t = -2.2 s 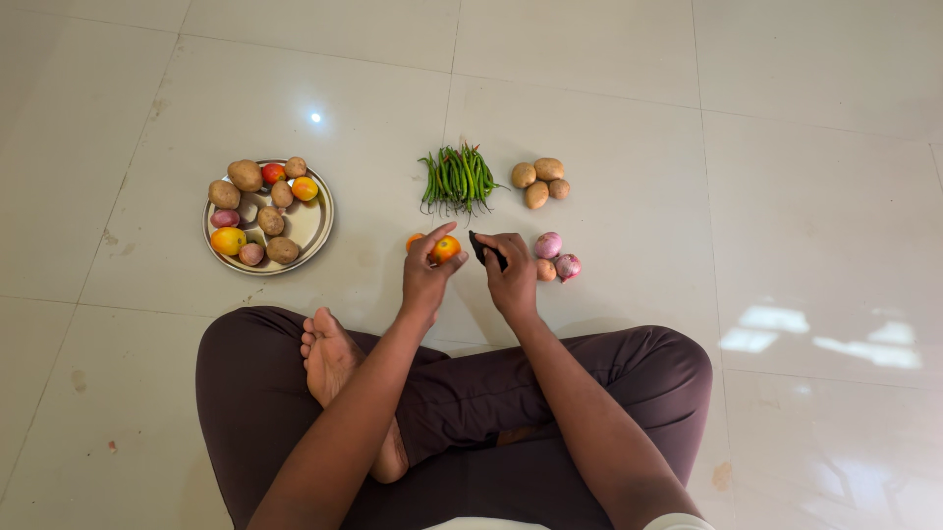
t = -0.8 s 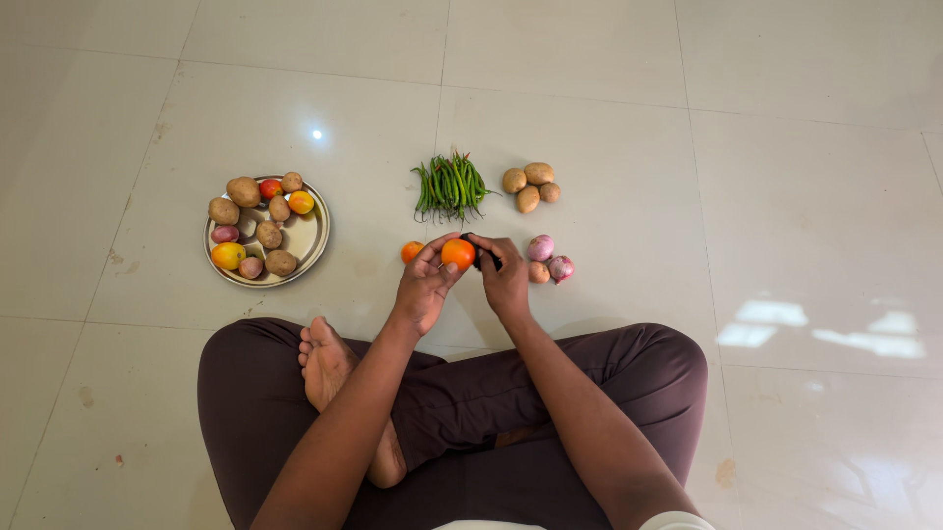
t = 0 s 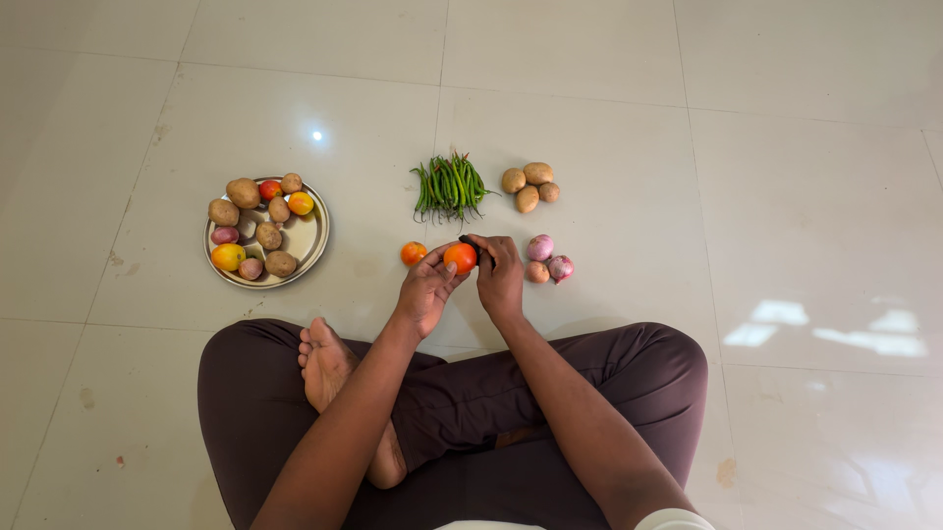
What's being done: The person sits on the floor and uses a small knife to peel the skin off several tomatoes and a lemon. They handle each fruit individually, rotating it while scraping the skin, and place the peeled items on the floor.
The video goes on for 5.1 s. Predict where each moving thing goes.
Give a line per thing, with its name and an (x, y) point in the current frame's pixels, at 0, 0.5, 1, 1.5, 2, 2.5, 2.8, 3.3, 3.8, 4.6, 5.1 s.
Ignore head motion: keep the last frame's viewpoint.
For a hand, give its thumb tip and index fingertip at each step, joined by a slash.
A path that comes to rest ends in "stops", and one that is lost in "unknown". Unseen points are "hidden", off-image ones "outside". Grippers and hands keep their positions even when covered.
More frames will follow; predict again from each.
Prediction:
red-orange tomato: (460, 258) (457, 261) (448, 257) (459, 264) (383, 248) (388, 238) (393, 241) (374, 234) stops
yellow-orange tomato: (228, 258) (228, 258) (228, 258) (228, 258) (228, 258) (228, 258) (228, 258) (228, 258) (238, 249) (409, 259) (444, 247)
small black cloth-like scraper: (471, 244) (469, 245) (459, 255) (470, 251) (461, 260) (459, 261) (458, 262) (474, 261) (470, 266) (442, 243) (455, 234)
left hand: (453, 261)/(459, 244) (460, 271)/(453, 248) (451, 259)/(448, 238) (457, 273)/(457, 244) (387, 247)/(362, 239) (395, 242)/(374, 225) (399, 240)/(388, 219) (308, 199)/(299, 189) (255, 252)/(222, 251) (399, 258)/(408, 242) (447, 259)/(445, 230)
right hand: (485, 251)/(472, 236) (484, 253)/(471, 237) (463, 268)/(448, 253) (486, 250)/(468, 243) (475, 258)/(458, 249) (474, 257)/(456, 249) (472, 260)/(454, 252) (479, 245)/(464, 238) (461, 268)/(460, 256) (442, 245)/(436, 226) (467, 240)/(454, 226)

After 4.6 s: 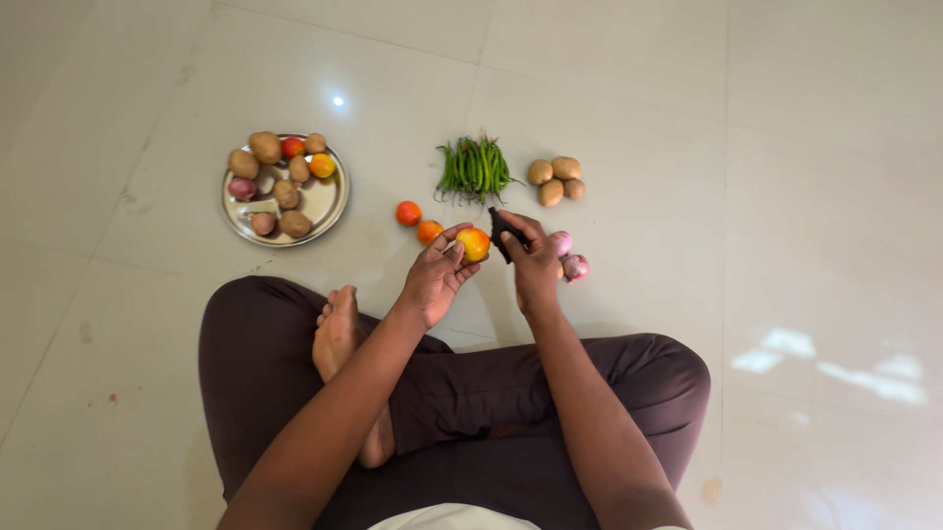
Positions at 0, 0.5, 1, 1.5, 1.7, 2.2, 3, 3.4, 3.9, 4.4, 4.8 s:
yellow-orange tomato: (471, 244) (510, 240) (509, 249) (506, 238) (510, 238) (507, 244) (499, 240) (505, 245) (507, 249) stops
left hand: (459, 240)/(468, 224) (507, 251)/(509, 221) (506, 249)/(515, 231) (497, 239)/(508, 224) (510, 245)/(511, 216) (517, 263)/(512, 224) (510, 258)/(504, 222) (511, 264)/(508, 224) (514, 267)/(513, 228) (515, 263)/(506, 227) (514, 268)/(512, 236)
right hand: (504, 236)/(502, 214) (532, 237)/(523, 220) (531, 247)/(522, 230) (522, 256)/(511, 238) (536, 246)/(529, 230) (532, 246)/(523, 227) (520, 257)/(512, 241) (533, 251)/(526, 232) stops

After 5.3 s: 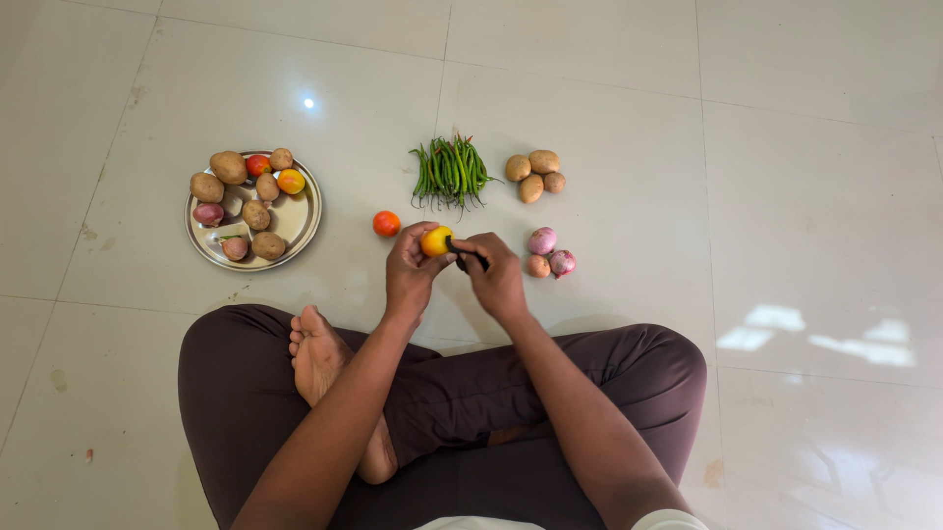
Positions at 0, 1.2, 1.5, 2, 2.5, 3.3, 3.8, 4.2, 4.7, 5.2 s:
yellow-orange tomato: (436, 241) (446, 244) (447, 248) (450, 243) (450, 246) (449, 246) (453, 250) (454, 248) (448, 246) (442, 245)
small black cloth-like scraper: (466, 256) (458, 235) (460, 243) (450, 239) (461, 236) (468, 242) (470, 241) (468, 240) (456, 237) (466, 242)
left hand: (451, 254)/(434, 225) (451, 256)/(444, 226) (449, 248)/(442, 233) (454, 251)/(452, 230) (454, 254)/(449, 230) (451, 251)/(448, 228) (457, 260)/(455, 231) (456, 255)/(453, 230) (454, 258)/(448, 229) (444, 244)/(445, 228)
right hand: (466, 255)/(456, 244) (467, 252)/(458, 233) (472, 248)/(462, 231) (466, 253)/(455, 239) (476, 244)/(464, 231) (475, 248)/(467, 231) (479, 242)/(468, 228) (476, 243)/(469, 230) (468, 248)/(458, 235) (466, 250)/(459, 235)

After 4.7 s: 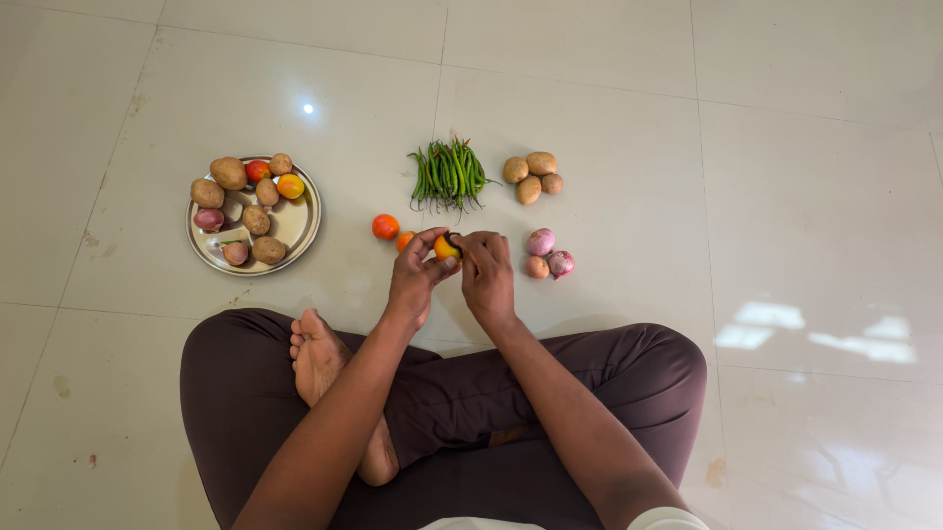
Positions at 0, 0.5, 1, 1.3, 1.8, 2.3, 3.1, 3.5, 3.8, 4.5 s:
small black cloth-like scraper: (454, 240) (464, 244) (459, 236) (450, 247) (464, 239) (445, 280) (464, 242) (456, 258) (453, 242) (478, 240)
left hand: (453, 261)/(447, 232) (443, 246)/(444, 231) (456, 263)/(452, 235) (450, 252)/(446, 236) (453, 262)/(454, 236) (432, 244)/(424, 222) (446, 251)/(444, 232) (436, 243)/(429, 217) (445, 245)/(437, 228) (454, 255)/(452, 230)
right hand: (467, 251)/(457, 238) (464, 252)/(458, 237) (479, 247)/(462, 232) (466, 258)/(450, 243) (483, 248)/(467, 234) (443, 276)/(437, 263) (478, 247)/(468, 231) (460, 256)/(449, 247) (469, 250)/(456, 238) (485, 241)/(474, 228)

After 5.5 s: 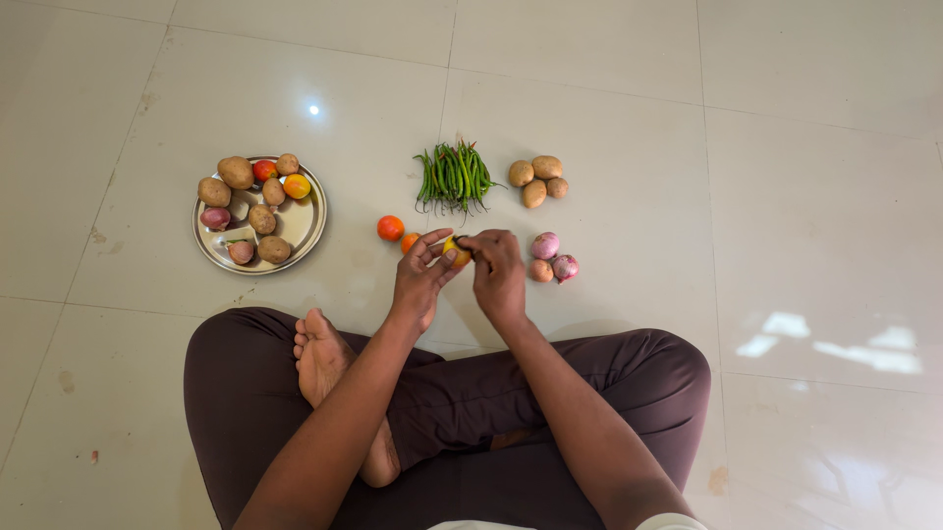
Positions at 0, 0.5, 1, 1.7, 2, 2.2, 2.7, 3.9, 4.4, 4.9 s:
yellow-orange tomato: (455, 253) (467, 255) (461, 254) (436, 265) (442, 278) (439, 273) (433, 267) (437, 282) (440, 271) (448, 250)
small black cloth-like scraper: (461, 243) (478, 241) (468, 244) (467, 258) (472, 263) (474, 249) (465, 243) (455, 259) (484, 238) (482, 238)
left hand: (455, 250)/(452, 232) (466, 269)/(460, 236) (466, 268)/(458, 233) (461, 258)/(455, 260) (464, 258)/(450, 263) (457, 253)/(445, 253) (455, 253)/(443, 224) (445, 253)/(449, 264) (438, 246)/(453, 246) (448, 245)/(445, 232)
right hand: (480, 253)/(466, 240) (489, 244)/(476, 233) (486, 248)/(468, 237) (472, 249)/(469, 240) (478, 242)/(481, 232) (492, 233)/(492, 212) (481, 241)/(477, 218) (458, 267)/(455, 246) (488, 235)/(484, 225) (481, 241)/(486, 219)

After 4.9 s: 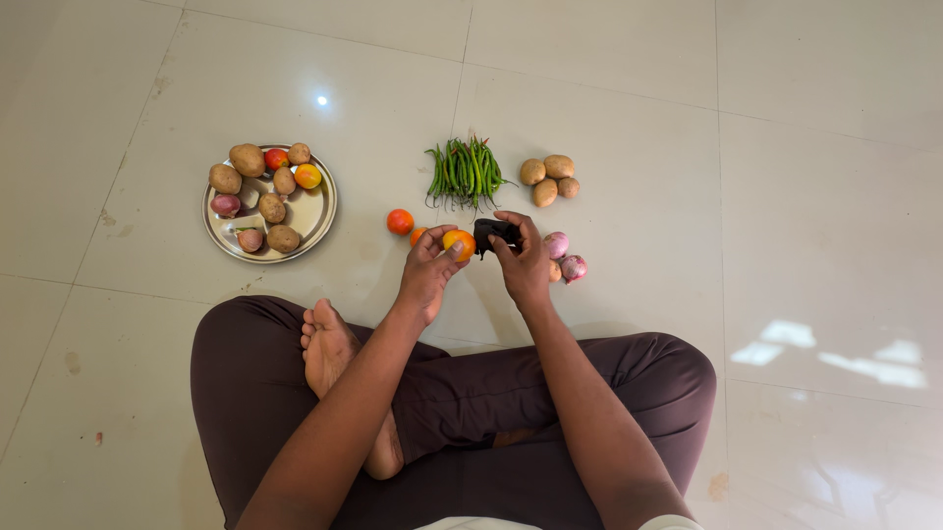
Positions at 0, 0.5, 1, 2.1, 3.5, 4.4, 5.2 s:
small black cloth-like scraper: (494, 236) (485, 232) (481, 247) (486, 251) (470, 246) (489, 239) (468, 249)
left hand: (459, 241)/(456, 228) (459, 242)/(461, 239) (468, 253)/(464, 248) (468, 248)/(466, 239) (462, 247)/(454, 225) (475, 266)/(474, 229) (472, 262)/(454, 232)
right hand: (492, 238)/(498, 216) (487, 244)/(482, 235) (489, 240)/(478, 229) (475, 254)/(477, 232) (479, 252)/(468, 234) (497, 244)/(485, 225) (483, 256)/(468, 243)

